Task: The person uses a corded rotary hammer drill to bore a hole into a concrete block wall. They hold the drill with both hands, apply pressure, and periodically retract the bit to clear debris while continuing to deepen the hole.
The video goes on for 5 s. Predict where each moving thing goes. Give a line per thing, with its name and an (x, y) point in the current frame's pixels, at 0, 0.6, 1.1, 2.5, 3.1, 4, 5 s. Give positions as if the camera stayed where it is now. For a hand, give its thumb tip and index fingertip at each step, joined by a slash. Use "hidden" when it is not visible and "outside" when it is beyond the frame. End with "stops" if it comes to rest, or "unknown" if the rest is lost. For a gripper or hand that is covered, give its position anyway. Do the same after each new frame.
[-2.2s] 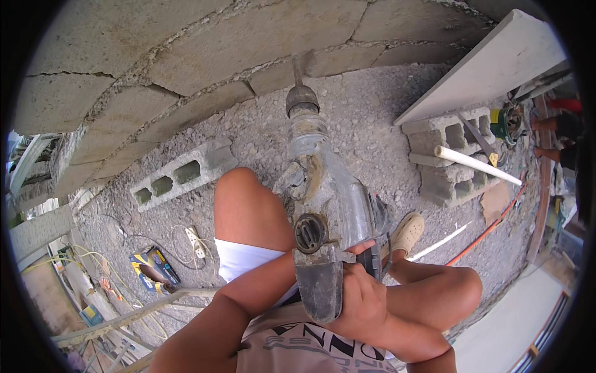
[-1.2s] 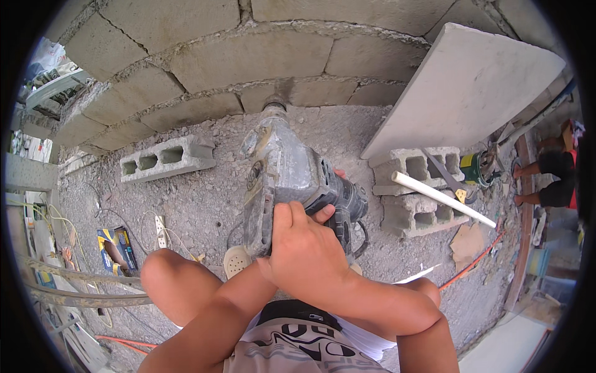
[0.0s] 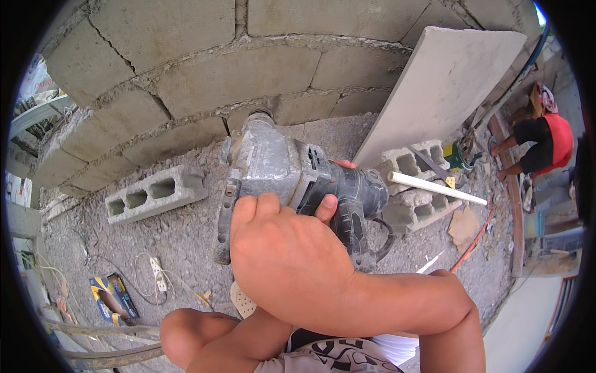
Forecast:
gray corded rotary hammer drill: (277, 170) (267, 169) (275, 172) (321, 180) (344, 195) (360, 188) (333, 176)
left hand: (317, 195)/(323, 158) (316, 194)/(321, 154) (327, 194)/(325, 157) (346, 205)/(339, 186) (362, 227)/(350, 206) (370, 228)/(354, 197) (353, 208)/(342, 188)
right hand: (255, 240)/(263, 230) (242, 239)/(249, 231) (259, 246)/(265, 237) (333, 232)/(345, 213) (358, 251)/(364, 236) (369, 245)/(376, 228) (345, 222)/(352, 206)

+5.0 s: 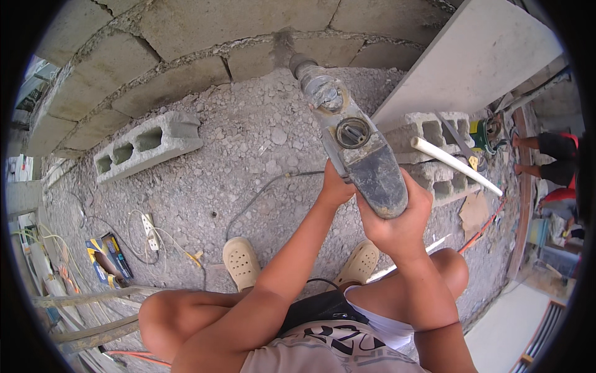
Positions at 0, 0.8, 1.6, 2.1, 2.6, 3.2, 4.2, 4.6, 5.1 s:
gray corded rotary hammer drill: (352, 135) (371, 183) (356, 180) (344, 165) (375, 178) (382, 164) (356, 151) (369, 135) (382, 117)
left hand: (370, 177)/(360, 151) (384, 213)/(379, 176) (370, 190)/(365, 167) (365, 180)/(368, 172) (384, 210)/(379, 176) (389, 199)/(382, 164) (374, 184)/(367, 164) (388, 186)/(375, 153) (399, 179)/(383, 145)
right hand: (363, 197)/(373, 178) (367, 280)/(391, 249) (353, 257)/(373, 232) (343, 246)/(360, 215) (375, 264)/(391, 237) (379, 241)/(398, 218) (371, 226)/(386, 204) (379, 217)/(397, 189) (400, 193)/(412, 165)

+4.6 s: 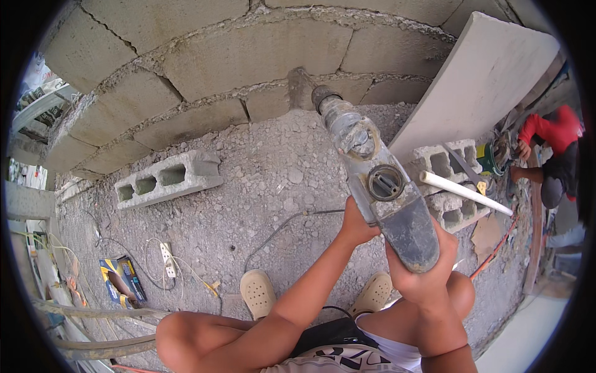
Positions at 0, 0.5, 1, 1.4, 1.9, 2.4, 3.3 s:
gray corded rotary hammer drill: (378, 173) (388, 158) (385, 201) (371, 197) (375, 203) (384, 187) (381, 129)
left hand: (397, 219)/(385, 188) (407, 212)/(391, 180) (398, 237)/(389, 208) (386, 222)/(382, 201) (379, 209)/(374, 187) (392, 208)/(390, 193) (430, 186)/(408, 146)
right hand: (387, 249)/(403, 223) (403, 228)/(414, 203) (390, 278)/(402, 258) (379, 285)/(393, 259) (387, 260)/(397, 237) (394, 255)/(407, 226) (406, 205)/(425, 160)

